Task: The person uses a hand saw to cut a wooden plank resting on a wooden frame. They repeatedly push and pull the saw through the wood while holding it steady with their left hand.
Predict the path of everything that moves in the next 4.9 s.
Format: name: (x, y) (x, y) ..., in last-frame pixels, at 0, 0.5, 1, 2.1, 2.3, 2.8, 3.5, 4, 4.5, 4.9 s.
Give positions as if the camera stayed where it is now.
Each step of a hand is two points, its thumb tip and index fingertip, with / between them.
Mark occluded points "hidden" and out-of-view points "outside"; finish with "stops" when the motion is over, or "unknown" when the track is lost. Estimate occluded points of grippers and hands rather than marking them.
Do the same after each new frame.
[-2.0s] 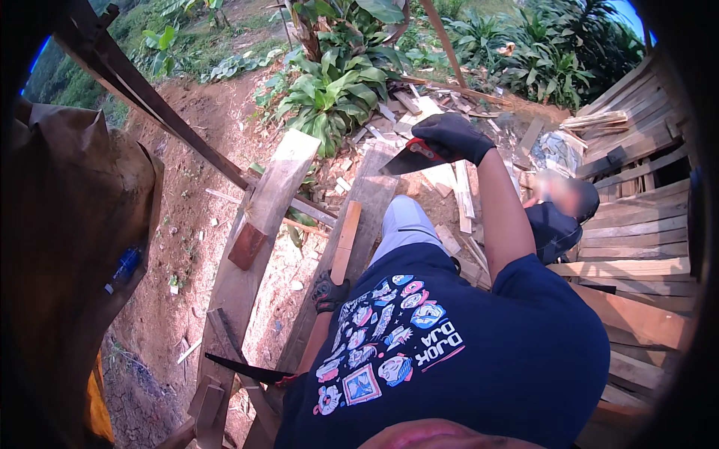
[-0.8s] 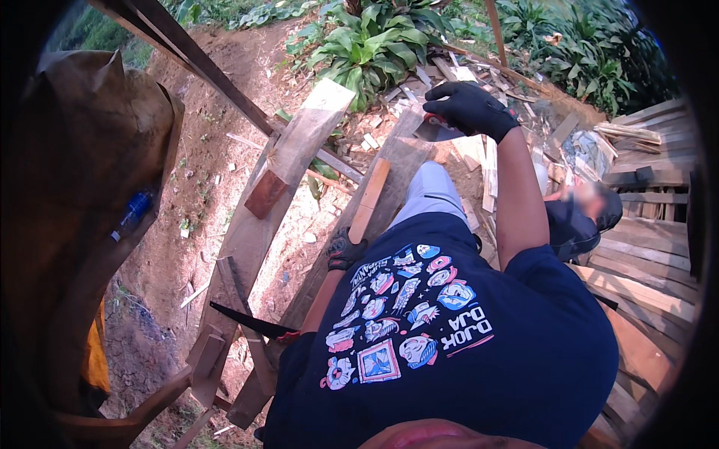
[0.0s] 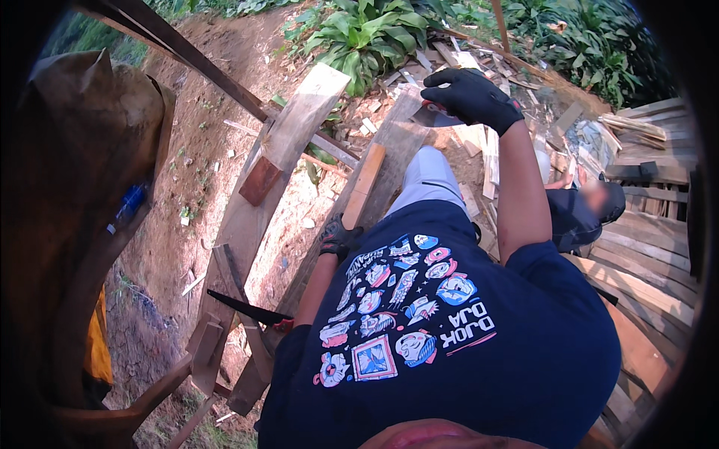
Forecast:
hand saw with straight red handle: (438, 114) (437, 109) (435, 113) (365, 186) (368, 190) (340, 192) (334, 179) (311, 187) (330, 178) (333, 184)
short reddish wooden plank: (357, 200) (345, 202) (339, 202) (342, 206) (344, 205) stops
left hand: (363, 232)/(348, 215) (346, 227)/(325, 214) (339, 222)/(320, 212) (356, 229)/(321, 213) (357, 228)/(321, 213) unknown
right hand: (432, 96)/(429, 93) (431, 88)/(434, 84) (437, 100)/(439, 88) (396, 197)/(384, 175) (405, 204)/(391, 181) (366, 200)/(353, 182) (347, 179)/(343, 168) (326, 199)/(323, 187) (345, 164)/(344, 161) (351, 183)/(349, 176)

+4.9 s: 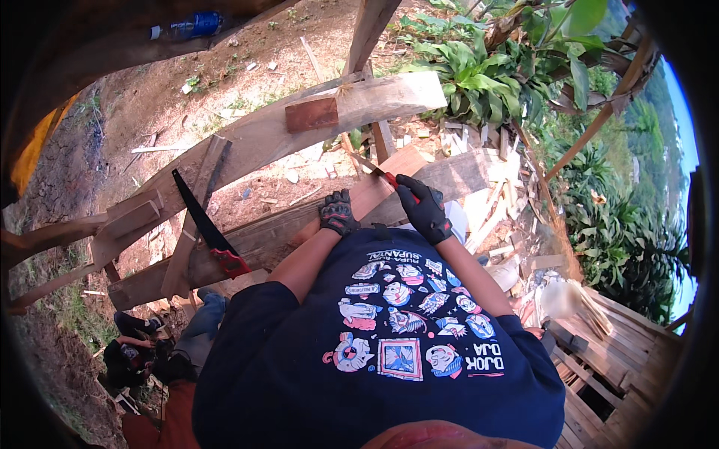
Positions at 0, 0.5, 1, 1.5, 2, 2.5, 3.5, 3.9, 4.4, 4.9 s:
hand saw with straight red handle: (384, 175) (401, 188) (404, 182) (417, 201) (427, 213) (421, 209) (391, 174) (397, 183) (438, 225) (397, 183)
left hand: (360, 225)/(345, 191) (365, 225)/(354, 193) (361, 229)/(354, 195) (359, 222)/(349, 193) (361, 219)/(351, 196) (360, 222)/(356, 193) (359, 223)/(361, 198) stops
right hand: (402, 189)/(401, 181) (415, 207)/(412, 196) (424, 203)/(419, 190) (435, 223)/(435, 210) (451, 244)/(452, 222) (445, 240)/(444, 218) (401, 191)/(401, 179) (409, 206)/(409, 189) (468, 261)/(466, 238) (410, 205)/(408, 188)

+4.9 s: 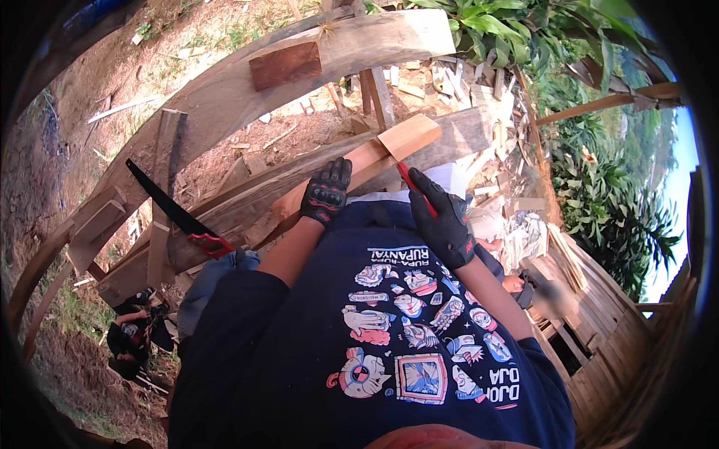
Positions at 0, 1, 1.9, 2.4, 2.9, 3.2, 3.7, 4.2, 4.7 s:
hand saw with straight red handle: (400, 165) (416, 178) (377, 133) (390, 146) (374, 127) (383, 134) (378, 128) (384, 142) (387, 150)
right hand: (415, 196)/(413, 172) (434, 218)/(436, 189) (382, 140)/(384, 133) (399, 171)/(405, 149) (379, 135)/(382, 127) (400, 144)/(398, 131) (386, 134)/(384, 124) (400, 168)/(400, 145) (397, 167)/(398, 145)

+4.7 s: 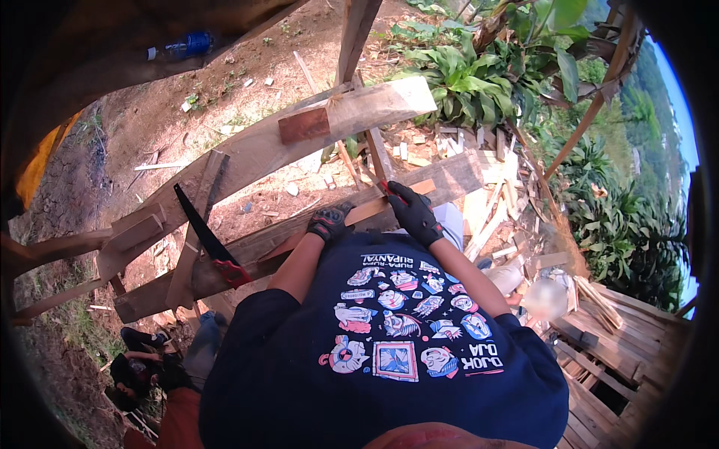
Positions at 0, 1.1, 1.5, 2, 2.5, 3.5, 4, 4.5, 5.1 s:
hand saw with straight red handle: (383, 185) (401, 182) (426, 211) (424, 218) (417, 223) (412, 211) (402, 200) (377, 169) (382, 177)
right hand: (391, 197)/(392, 182) (412, 194)/(410, 179) (439, 243)/(450, 213) (447, 240)/(451, 223) (444, 262)/(445, 241) (433, 236)/(433, 216) (415, 218)/(417, 204) (376, 176)/(380, 170) (387, 186)/(390, 175)

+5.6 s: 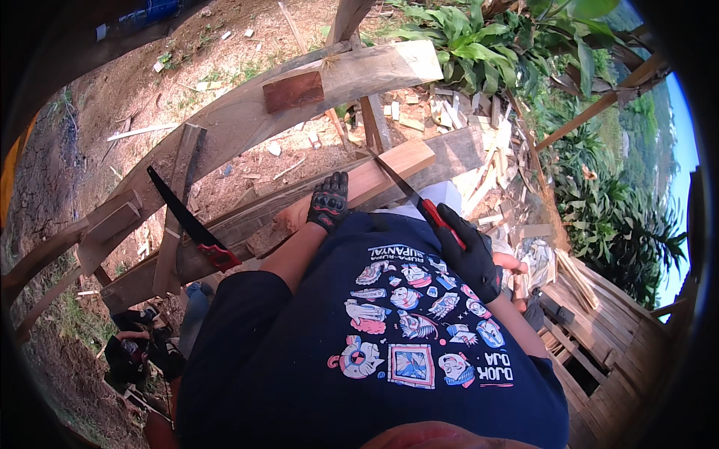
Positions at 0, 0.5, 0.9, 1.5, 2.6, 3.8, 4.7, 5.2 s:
hand saw with straight red handle: (417, 200) (393, 166) (393, 171) (413, 195) (418, 196) (379, 150) (416, 196) (385, 156)
left hand: (343, 196)/(341, 173) (345, 196)/(343, 173) (346, 195)/(342, 172) (351, 200)/(347, 176) (351, 199)/(346, 171) (355, 206)/(347, 172) stops
right hand: (441, 229)/(440, 205) (403, 176)/(406, 162) (404, 189)/(406, 171) (432, 221)/(432, 199) (445, 232)/(442, 207) (391, 161)/(393, 151) (437, 225)/(435, 201) (399, 169)/(401, 155)

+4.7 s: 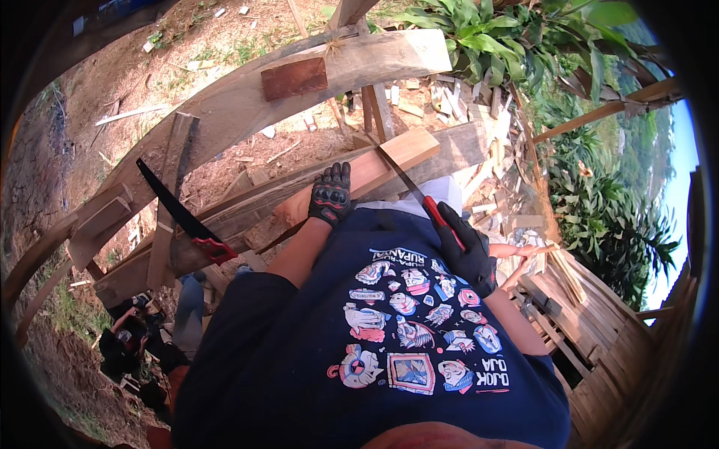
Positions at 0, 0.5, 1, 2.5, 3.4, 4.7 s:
hand saw with straight red handle: (422, 200) (390, 153) (383, 146) (377, 140) (418, 197) (413, 184)
right hand: (441, 231)/(441, 206) (404, 167)/(406, 152) (391, 159)/(394, 146) (384, 151)/(386, 140) (438, 227)/(438, 203) (431, 209)/(429, 187)

